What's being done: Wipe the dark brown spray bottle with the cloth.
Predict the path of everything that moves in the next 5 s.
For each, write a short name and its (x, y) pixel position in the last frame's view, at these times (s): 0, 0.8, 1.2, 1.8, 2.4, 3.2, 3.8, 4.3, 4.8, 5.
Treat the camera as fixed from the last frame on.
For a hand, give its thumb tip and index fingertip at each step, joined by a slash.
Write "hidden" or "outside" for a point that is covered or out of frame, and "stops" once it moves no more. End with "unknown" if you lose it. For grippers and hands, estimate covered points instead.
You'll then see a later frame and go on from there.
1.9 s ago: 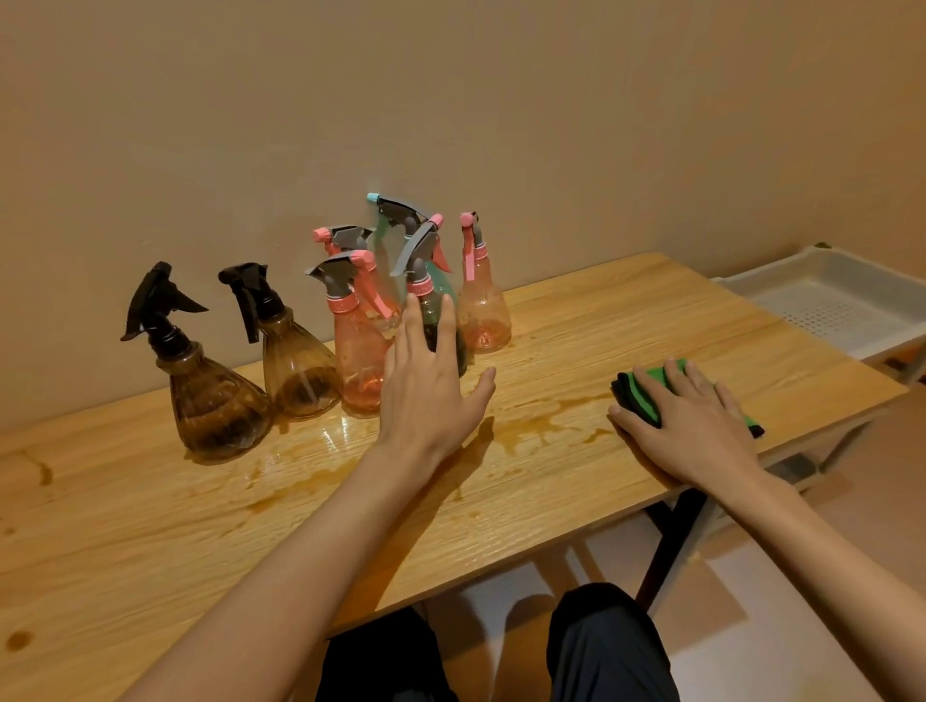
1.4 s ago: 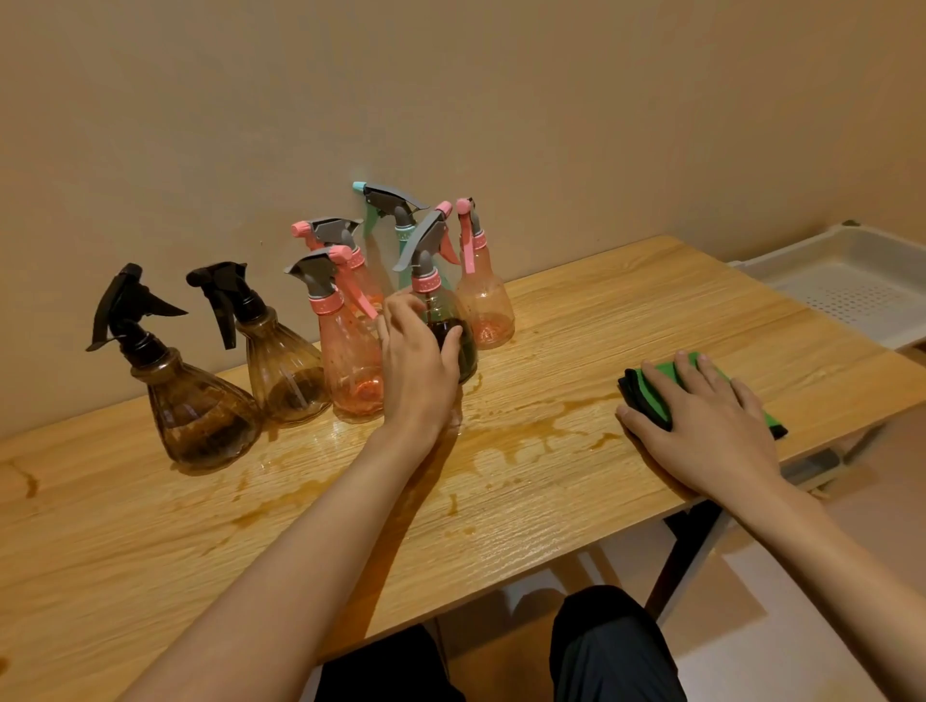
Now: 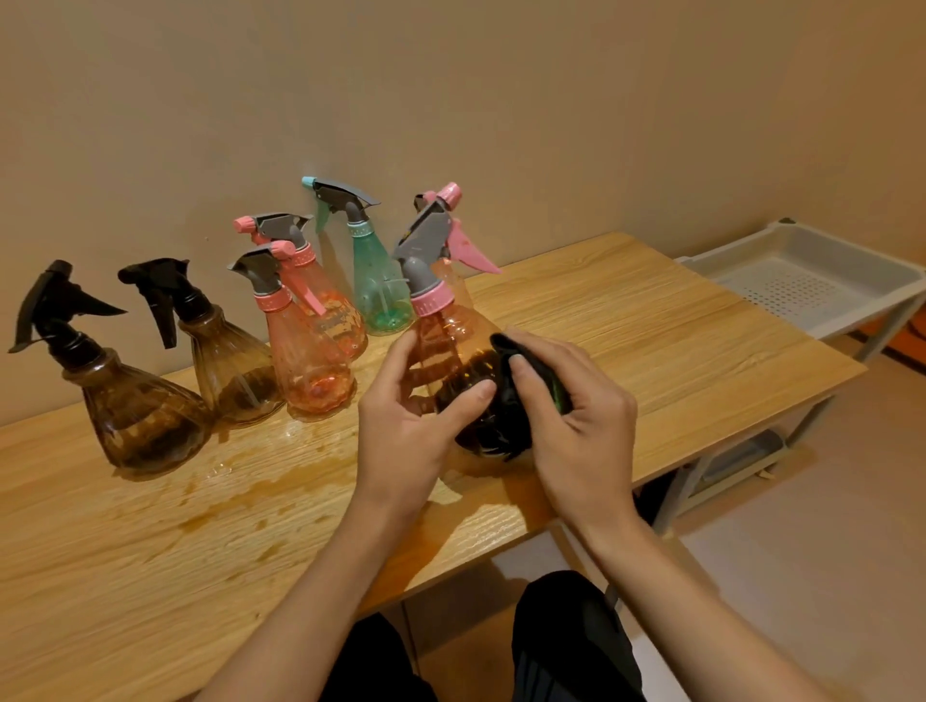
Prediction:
pink spray bottle with dark brown liquid: (453, 347) (283, 397) (241, 438) (236, 470) (246, 474) (246, 469) (249, 471) (242, 472) (247, 474) (255, 478)
green and black cloth: (524, 391) (342, 436) (301, 475) (275, 490) (270, 467) (281, 524) (284, 509) (281, 517) (287, 538) (276, 482)
left hand: (488, 392)/(458, 335) (290, 425)/(257, 363) (253, 471)/(221, 395) (243, 496)/(221, 426) (262, 502)/(251, 432) (245, 499)/(234, 432) (255, 496)/(239, 433) (241, 496)/(227, 437) (246, 500)/(233, 437) (276, 500)/(262, 434)
right hand: (519, 361)/(511, 330) (343, 438)/(347, 337) (316, 475)/(300, 394) (284, 493)/(268, 417) (285, 474)/(267, 403) (276, 554)/(260, 472) (278, 532)/(265, 451) (275, 548)/(253, 467) (267, 581)/(248, 497) (276, 499)/(256, 419)

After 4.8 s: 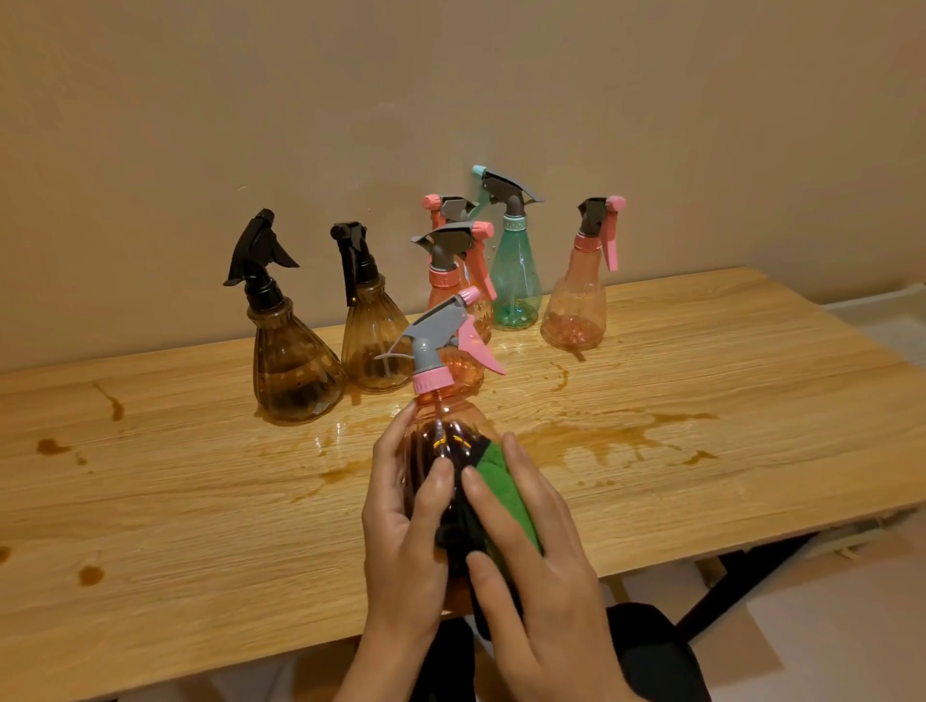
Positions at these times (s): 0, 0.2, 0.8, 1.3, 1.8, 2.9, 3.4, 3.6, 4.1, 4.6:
green and black cloth: (496, 507) (498, 450) (484, 441) (488, 447) (502, 456) (495, 457) (473, 484) (488, 469) (492, 496) (485, 495)
left hand: (450, 462)/(426, 400) (478, 468)/(450, 403) (476, 458)/(443, 398) (478, 461)/(445, 401) (477, 471)/(449, 401) (448, 462)/(428, 426) (435, 454)/(413, 388) (462, 458)/(436, 390) (445, 456)/(424, 389) (436, 459)/(415, 392)
right hand: (469, 545)/(460, 459) (487, 467)/(481, 386) (478, 468)/(464, 391) (480, 468)/(459, 395) (495, 471)/(486, 397) (496, 471)/(487, 394) (461, 536)/(446, 455) (481, 510)/(466, 429) (474, 539)/(471, 453) (471, 546)/(459, 463)

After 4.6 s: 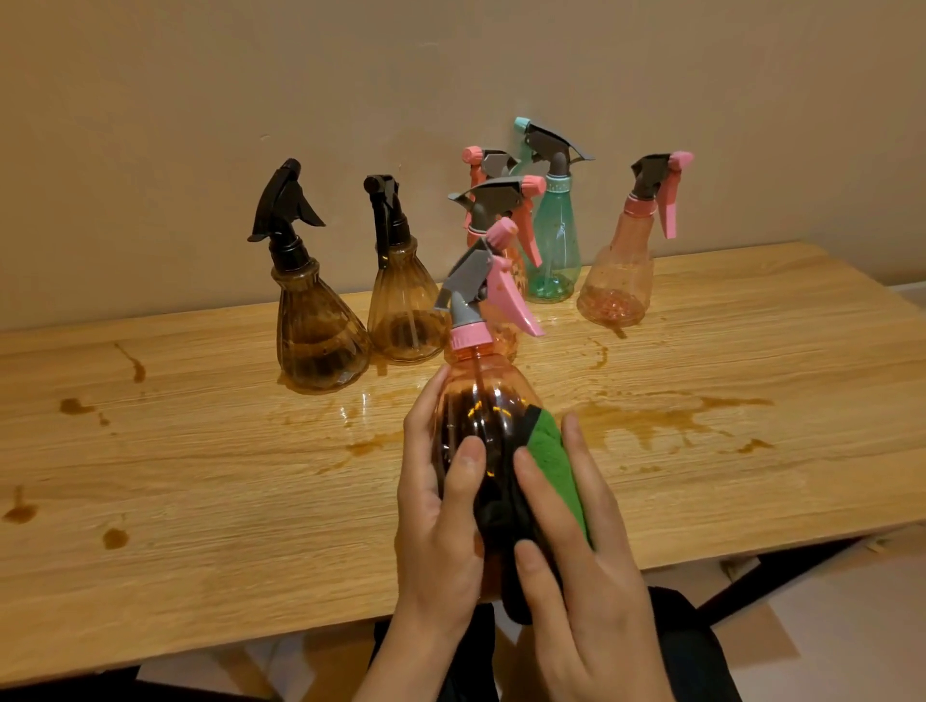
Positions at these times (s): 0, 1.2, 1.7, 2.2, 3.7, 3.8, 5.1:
green and black cloth: (538, 481) (547, 462) (554, 464) (554, 474) (549, 465) stops
left hand: (482, 438)/(457, 363) (510, 446)/(469, 361) (517, 451)/(484, 366) (511, 454)/(480, 368) stops
right hand: (521, 535)/(510, 444) (507, 500)/(537, 387) (536, 496)/(549, 387) (532, 517)/(535, 404) (528, 520)/(542, 386) (539, 508)/(558, 380) (525, 513)/(538, 394)

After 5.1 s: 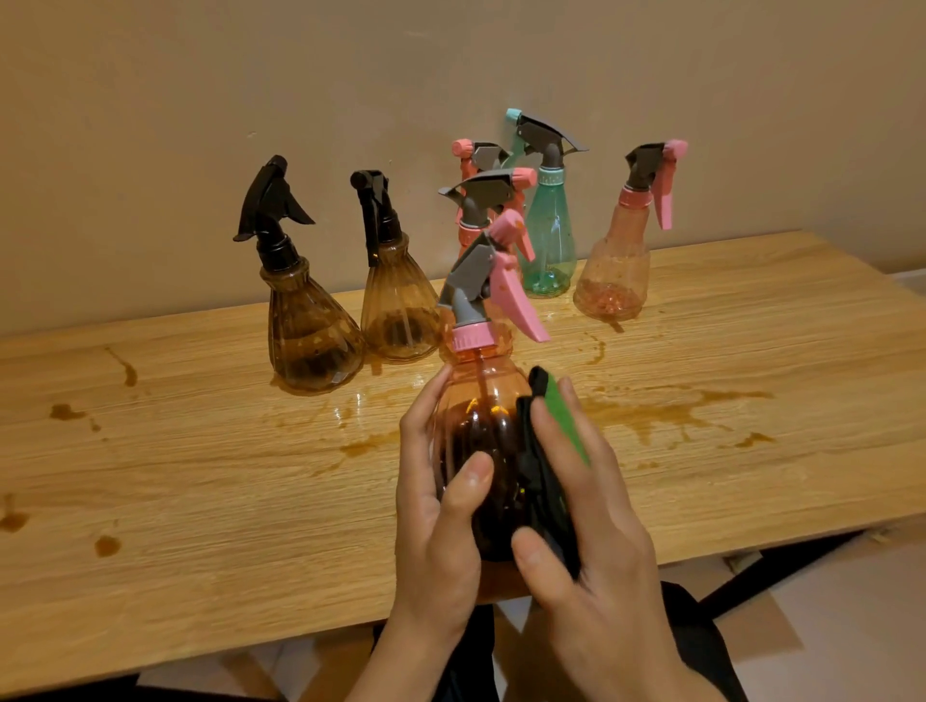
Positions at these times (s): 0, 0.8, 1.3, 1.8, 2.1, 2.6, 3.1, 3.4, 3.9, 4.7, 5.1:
pink spray bottle with dark brown liquid: (482, 402) (481, 390) (485, 394) (495, 393) (486, 393) (491, 394) (498, 396) (499, 397) (503, 397) (491, 395) (489, 396)
green and black cloth: (544, 463) (538, 444) (535, 411) (550, 419) (545, 463) (543, 475) (548, 470) (555, 414) (552, 417) (538, 468) (541, 443)
left hand: (500, 456)/(467, 364) (518, 446)/(467, 354) (526, 453)/(477, 362) (534, 461)/(483, 362) (509, 446)/(465, 358) (512, 451)/(475, 363) (533, 445)/(478, 356) (527, 456)/(488, 362) (524, 458)/(488, 362) (508, 436)/(467, 358) (527, 452)/(486, 363)
right hand: (516, 515)/(529, 392) (537, 471)/(523, 364) (535, 444)/(528, 335) (527, 455)/(544, 339) (507, 500)/(539, 385) (512, 543)/(523, 413) (537, 525)/(524, 408) (555, 444)/(556, 331) (535, 446)/(558, 344) (499, 532)/(508, 429) (515, 502)/(510, 406)

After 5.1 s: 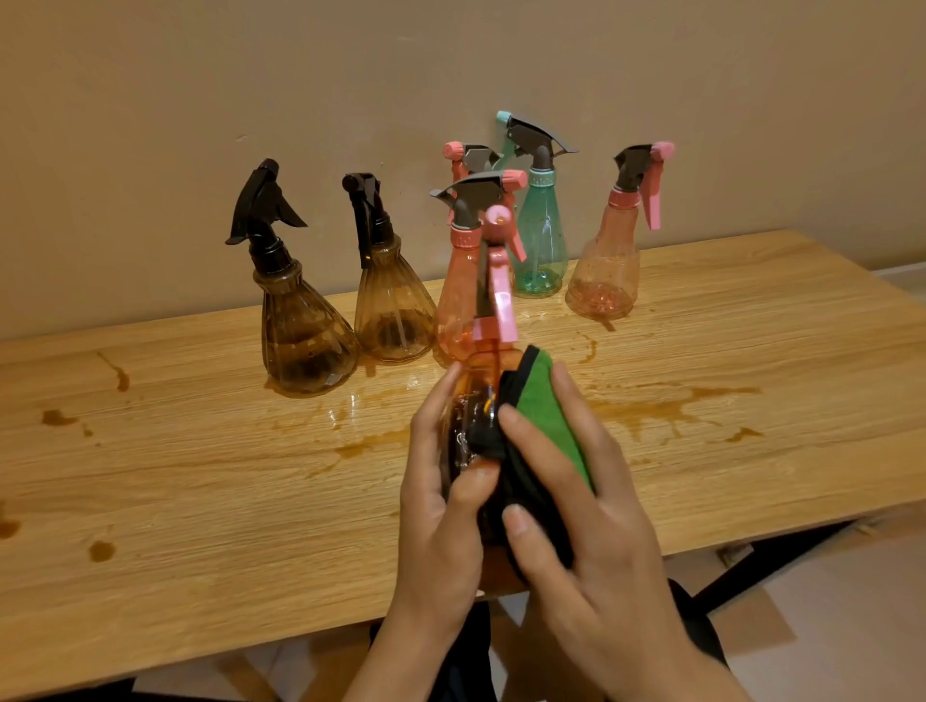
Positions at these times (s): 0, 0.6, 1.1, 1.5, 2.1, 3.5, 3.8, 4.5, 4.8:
pink spray bottle with dark brown liquid: (480, 394) (495, 391) (476, 395) (462, 391) (457, 393) (500, 404) (486, 397) (493, 395) (498, 391)
green and black cloth: (532, 439) (549, 434) (524, 467) (512, 427) (511, 439) (550, 415) (543, 478) (559, 430) (557, 427)
left hand: (518, 448)/(478, 362) (514, 449)/(481, 366) (480, 430)/(456, 353) (479, 430)/(454, 358) (478, 431)/(458, 357) (527, 447)/(508, 369) (485, 425)/(464, 358) (537, 467)/(477, 361) (527, 453)/(478, 357)
right hand: (507, 497)/(501, 403) (526, 463)/(539, 364) (500, 523)/(510, 416) (490, 471)/(484, 377) (489, 491)/(480, 400) (534, 433)/(527, 353) (521, 539)/(499, 454) (543, 435)/(550, 355) (540, 440)/(543, 350)

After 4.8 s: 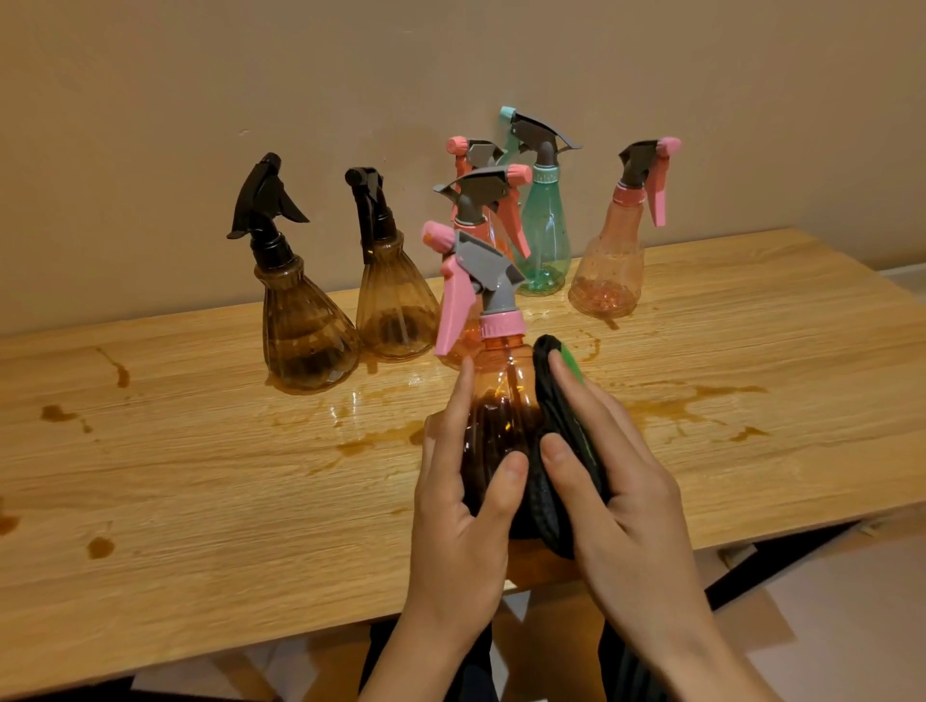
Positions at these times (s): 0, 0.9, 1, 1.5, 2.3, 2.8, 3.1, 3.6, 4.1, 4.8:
green and black cloth: (564, 427) (540, 471) (546, 452) (543, 446) (536, 429) (539, 445) (544, 394) (538, 399) (544, 398) (567, 438)
left hand: (535, 453)/(484, 354) (481, 430)/(469, 357) (499, 439)/(489, 362) (503, 433)/(493, 358) (503, 430)/(490, 358) (507, 433)/(492, 358) (511, 433)/(497, 356) (511, 430)/(500, 357) (511, 442)/(505, 365) (535, 438)/(500, 352)
right hand: (547, 440)/(550, 348) (513, 519)/(506, 427) (526, 476)/(522, 392) (515, 477)/(524, 379) (509, 454)/(513, 366) (507, 473)/(511, 380) (531, 400)/(535, 319) (522, 407)/(536, 322) (531, 405)/(537, 321) (552, 444)/(576, 361)

